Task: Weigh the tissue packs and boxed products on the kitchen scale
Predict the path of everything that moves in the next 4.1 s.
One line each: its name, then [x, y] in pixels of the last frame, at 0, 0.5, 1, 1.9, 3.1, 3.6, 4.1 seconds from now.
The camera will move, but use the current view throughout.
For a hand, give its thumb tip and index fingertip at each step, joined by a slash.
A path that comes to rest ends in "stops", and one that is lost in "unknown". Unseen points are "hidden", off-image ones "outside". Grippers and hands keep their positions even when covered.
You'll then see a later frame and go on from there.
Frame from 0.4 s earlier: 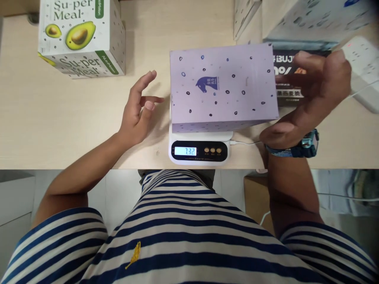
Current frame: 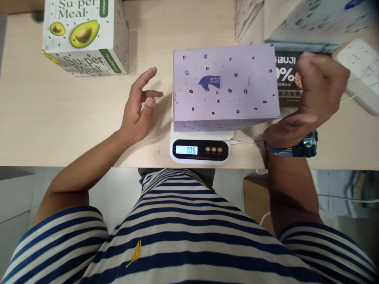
purple patterned box: [225, 87] [225, 87] [253, 82] [341, 58] [348, 52] stops
left hand: [150, 106]/[152, 72] [150, 109]/[149, 70] [179, 194]/[142, 60] [300, 116]/[291, 16] unknown
right hand: [296, 76]/[289, 64] [308, 113]/[323, 46] [262, 174]/outside [374, 67]/outside unknown

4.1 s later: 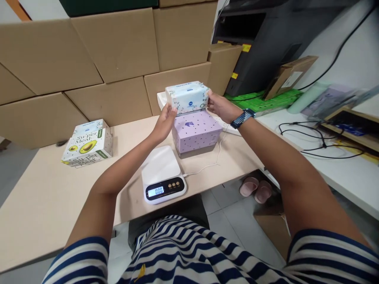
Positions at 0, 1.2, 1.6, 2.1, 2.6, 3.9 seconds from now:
blue Manhua tissue pack: [187, 98] [166, 159] [166, 159] [166, 159] [166, 159] [165, 149]
left hand: [178, 105]/[174, 98] [123, 187]/[126, 168] [124, 187]/[126, 168] unknown
right hand: [205, 86]/[196, 94] [197, 169]/[191, 157] [202, 169]/[203, 153] [203, 168]/[204, 152] [202, 169]/[202, 153] [196, 184]/[197, 153]

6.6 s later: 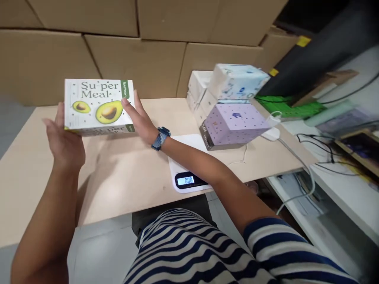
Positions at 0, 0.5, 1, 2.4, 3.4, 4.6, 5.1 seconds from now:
Super Meal avocado box: [99, 106] [205, 143] [207, 146] [274, 179] [252, 161] [247, 164] [247, 164]
left hand: [42, 113]/[71, 95] [169, 176]/[164, 141] [163, 166]/[169, 143] [242, 250]/[233, 175] [246, 198]/[225, 157] [98, 90]/[92, 89] [95, 94]/[92, 95]

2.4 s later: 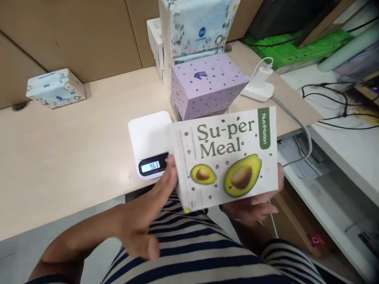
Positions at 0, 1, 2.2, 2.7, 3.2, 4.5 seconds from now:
Super Meal avocado box: [224, 160] [219, 137] [211, 141] stops
blue Manhua tissue pack: [56, 88] [56, 88] [56, 88] [51, 90] [103, 87] [153, 131]
left hand: [155, 255]/[173, 165] [204, 182]/[186, 138] [32, 83]/[28, 83] [28, 89]/[32, 91] [26, 189]/[28, 89] [80, 159]/[81, 129]
right hand: [259, 203]/[275, 158] [247, 148]/[257, 136] outside/[36, 57] [5, 51]/[55, 76] [117, 95]/[117, 14] [174, 142]/[196, 121]

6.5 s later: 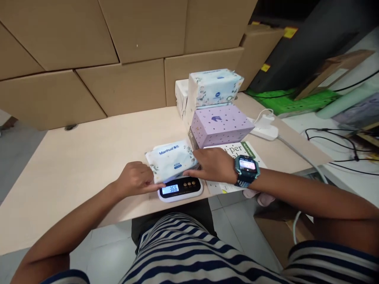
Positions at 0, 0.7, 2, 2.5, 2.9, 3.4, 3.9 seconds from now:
blue Manhua tissue pack: [172, 160] [176, 163] [207, 65] [215, 71] [210, 71] [216, 62] [216, 62]
left hand: [166, 184]/[146, 184] [169, 190]/[158, 154] unknown
right hand: [180, 174]/[195, 162] [178, 185]/[167, 154] [210, 75]/[210, 56] [221, 81]/[220, 60] [216, 83]/[214, 62] [271, 70]/[298, 14] [269, 143]/[282, 136]

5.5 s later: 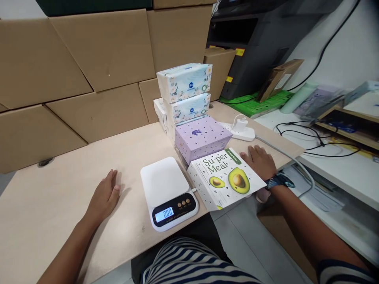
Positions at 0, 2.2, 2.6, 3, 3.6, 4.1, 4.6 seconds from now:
Super Meal avocado box: [225, 178] [222, 202] [162, 190] [162, 181] [168, 172] [172, 171] [172, 171]
left hand: [119, 184]/[113, 170] outside/[159, 239] outside/[125, 215] [148, 245]/[135, 200] [140, 233]/[145, 195] [133, 232]/[138, 195] [133, 235]/[135, 197]
right hand: [242, 153]/[246, 148] [262, 264]/[264, 223] [200, 222]/[192, 184] [194, 204]/[191, 171] [206, 196]/[203, 167] [201, 200]/[213, 168] [215, 195]/[217, 170]

